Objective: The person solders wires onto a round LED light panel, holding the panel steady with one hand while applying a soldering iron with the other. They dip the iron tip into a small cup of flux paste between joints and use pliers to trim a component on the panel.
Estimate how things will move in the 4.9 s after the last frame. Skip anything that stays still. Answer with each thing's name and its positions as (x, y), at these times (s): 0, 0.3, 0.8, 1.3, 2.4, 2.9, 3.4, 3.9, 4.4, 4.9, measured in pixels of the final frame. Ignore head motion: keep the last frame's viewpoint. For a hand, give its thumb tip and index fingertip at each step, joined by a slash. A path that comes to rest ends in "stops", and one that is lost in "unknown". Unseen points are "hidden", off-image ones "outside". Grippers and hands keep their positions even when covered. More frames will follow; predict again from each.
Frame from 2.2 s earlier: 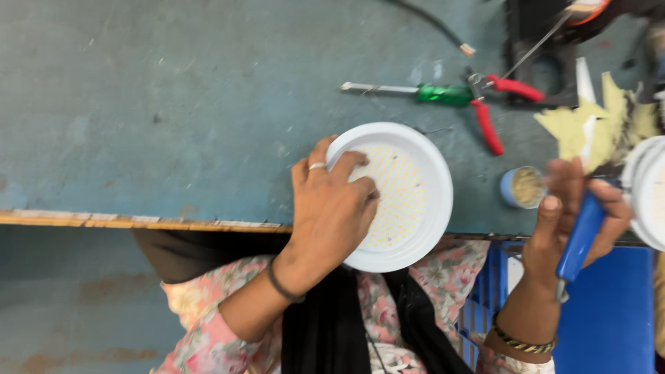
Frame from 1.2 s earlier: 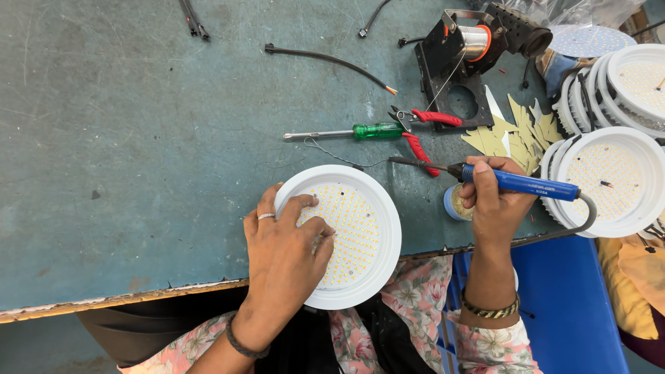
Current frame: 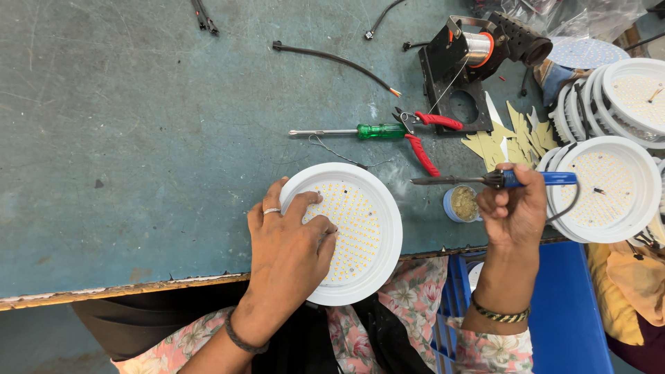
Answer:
round white LED light panel: (338, 234) (339, 232) (345, 228) (345, 226) (347, 226) (346, 228) (347, 228) (347, 228) (348, 227) (330, 188)
blue soldering iron: (501, 180) (498, 182) (487, 227) (463, 238) (454, 236) (459, 238) (452, 237) (457, 231) (472, 222) (422, 164)
left hand: (330, 237)/(326, 231) (331, 233)/(331, 229) (331, 231)/(330, 225) (331, 227)/(327, 227) (329, 226)/(328, 226) (329, 227)/(327, 227) (330, 228)/(327, 226) (331, 228)/(329, 226) (335, 230)/(333, 223) (317, 207)/(315, 191)
right hand: (523, 168)/(505, 170) (520, 171)/(503, 175) (512, 219)/(504, 220) (463, 230)/(462, 225) (444, 224)/(441, 215) (455, 228)/(457, 224) (443, 226)/(442, 217) (452, 219)/(449, 214) (477, 239)/(479, 213) (386, 194)/(416, 160)

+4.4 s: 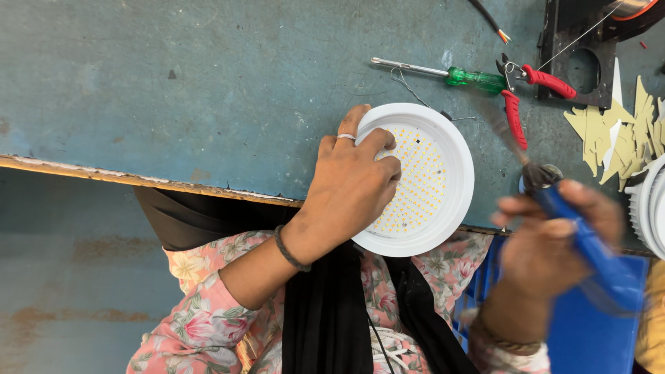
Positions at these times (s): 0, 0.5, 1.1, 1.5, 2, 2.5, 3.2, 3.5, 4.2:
round white LED light panel: (405, 180) (398, 134) (395, 125) (401, 126) (404, 133) (414, 159) (389, 165) (386, 170) (388, 194)
blue soldering iron: (556, 206) (516, 127) (508, 172) (503, 179) (534, 139) (594, 149) (502, 142) (481, 166) (474, 146)
left hand: (392, 180)/(391, 171) (379, 151)/(382, 132) (381, 130)/(377, 119) (390, 309)/(385, 284) (340, 259)/(330, 228) (314, 89)/(313, 91) (365, 148)/(385, 133) (381, 166)/(396, 167) (386, 195)/(397, 166)
right hand: (557, 225)/(568, 197) (457, 154)/(513, 120) (431, 194)/(492, 183) (428, 199)/(496, 181) (458, 157)/(539, 131) (489, 186)/(609, 137) (435, 168)/(492, 142) (425, 198)/(467, 172) (437, 191)/(468, 160)

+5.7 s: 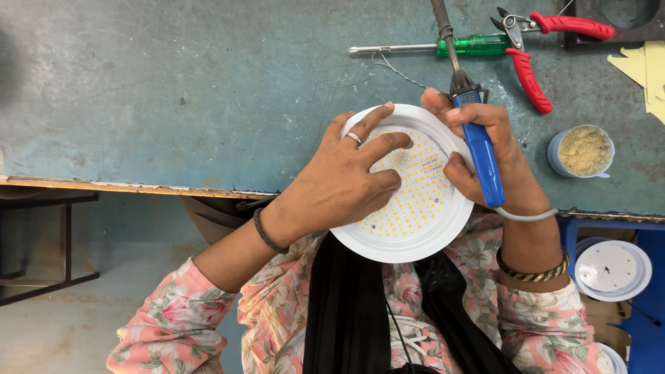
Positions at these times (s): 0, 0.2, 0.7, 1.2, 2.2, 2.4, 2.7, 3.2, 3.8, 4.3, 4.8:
round white LED light panel: (399, 184) (399, 184) (398, 182) (399, 184) (403, 186) (403, 185) (401, 185) (402, 184) (418, 184) (424, 183) (426, 182)
blue soldering iron: (468, 104) (470, 103) (468, 99) (471, 103) (647, 267) (638, 236) (634, 206) (642, 176) (543, 158) (507, 144) (514, 142)
small blue cup of flux paste: (581, 152) (581, 152) (581, 152) (581, 152) (581, 152) (581, 152) (581, 152) (581, 152) (472, 187) (442, 182) (442, 179)
left hand: (389, 193)/(389, 185) (389, 191)/(383, 186) (382, 188)/(380, 184) (385, 189)/(378, 182) (387, 185)/(382, 178) (386, 182)/(385, 174) (386, 185)/(384, 175) (385, 180)/(387, 171) (407, 178)/(408, 162) (418, 176)/(413, 159) (420, 177)/(417, 162)
right hand: (453, 154)/(456, 117) (451, 155)/(459, 118) (451, 152)/(457, 113) (446, 154)/(459, 116) (583, 208)/(646, 181) (571, 196)/(662, 183) (536, 196)/(642, 179) (541, 173)/(632, 162) (459, 222)/(525, 167) (439, 213)/(482, 156) (442, 212)/(493, 151)

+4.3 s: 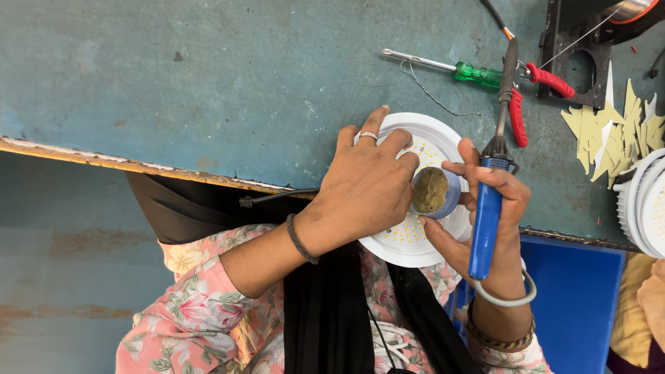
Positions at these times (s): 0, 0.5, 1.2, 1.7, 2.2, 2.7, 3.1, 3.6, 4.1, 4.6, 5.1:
round white LED light panel: (410, 190) (412, 190) (414, 190) (414, 190) (402, 190) (399, 190) (398, 190) (395, 188) (388, 190) stops
blue soldering iron: (496, 166) (500, 165) (508, 164) (540, 170) (601, 229) (587, 212) (582, 214) (572, 234) (500, 267) (508, 261) (509, 253)
small blue cup of flux paste: (435, 192) (435, 189) (439, 184) (465, 182) (549, 188) (537, 181) (539, 184) (533, 189) stops
left hand: (406, 183)/(402, 166) (407, 184)/(405, 170) (406, 183)/(405, 170) (404, 183)/(402, 176) (387, 186)/(381, 182) (384, 189)/(379, 184) (382, 184)/(379, 180) (383, 184)/(385, 173) (375, 189)/(377, 178) stops
right hand: (421, 220)/(480, 174) (422, 219)/(487, 171) (431, 215)/(495, 169) (452, 212)/(528, 175) (517, 210)/(614, 214) (507, 199)/(584, 200) (504, 201)/(581, 201) (541, 233)/(574, 228) (504, 266)/(504, 252) (482, 243)/(482, 237) (468, 232)/(464, 224)

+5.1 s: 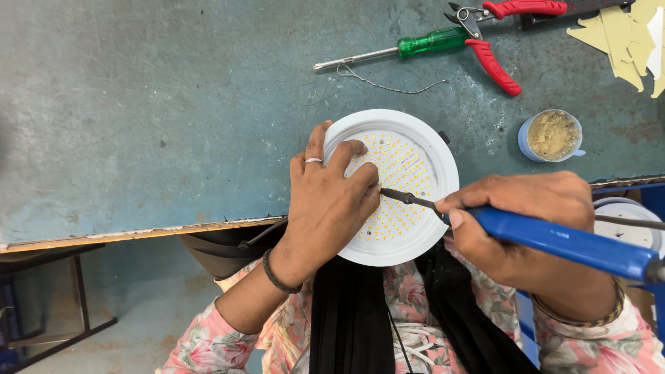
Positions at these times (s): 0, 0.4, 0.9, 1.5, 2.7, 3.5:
blue soldering iron: (509, 225) (554, 225) (586, 180) (459, 178) (587, 84) (586, 49)
left hand: (371, 189)/(369, 181) (367, 192)/(365, 183) (327, 296)/(321, 296) (366, 209)/(371, 204) (370, 190)/(366, 187) (374, 189)/(370, 186)
right hand: (454, 212)/(451, 204) (534, 213)/(532, 204) (631, 217)/(627, 198) (437, 213)/(457, 186) (646, 80)/(612, 93) (644, 43)/(616, 68)

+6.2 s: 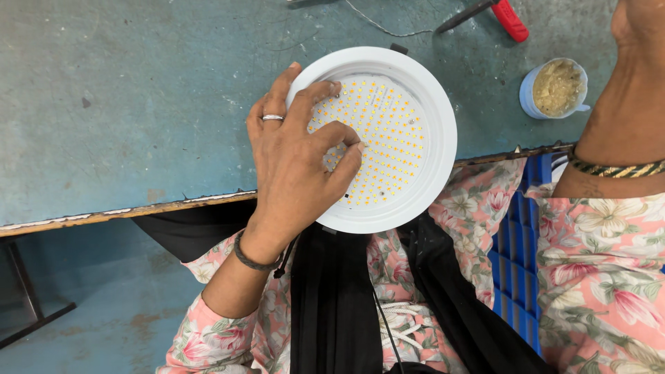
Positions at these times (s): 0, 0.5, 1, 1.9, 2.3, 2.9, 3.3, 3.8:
round white LED light panel: (368, 140) (364, 140) (366, 140) (370, 142) (370, 142) (358, 149) (355, 150) (350, 152)
blue soldering iron: hidden hidden hidden (510, 164) (512, 160) (515, 163) (526, 163) (512, 168)
left hand: (356, 151)/(351, 148) (352, 151)/(347, 149) (353, 148)/(348, 143) (353, 148)/(346, 145) (352, 146)/(347, 144) (343, 154)/(338, 148) (337, 157)/(334, 151) (336, 156)/(331, 149)

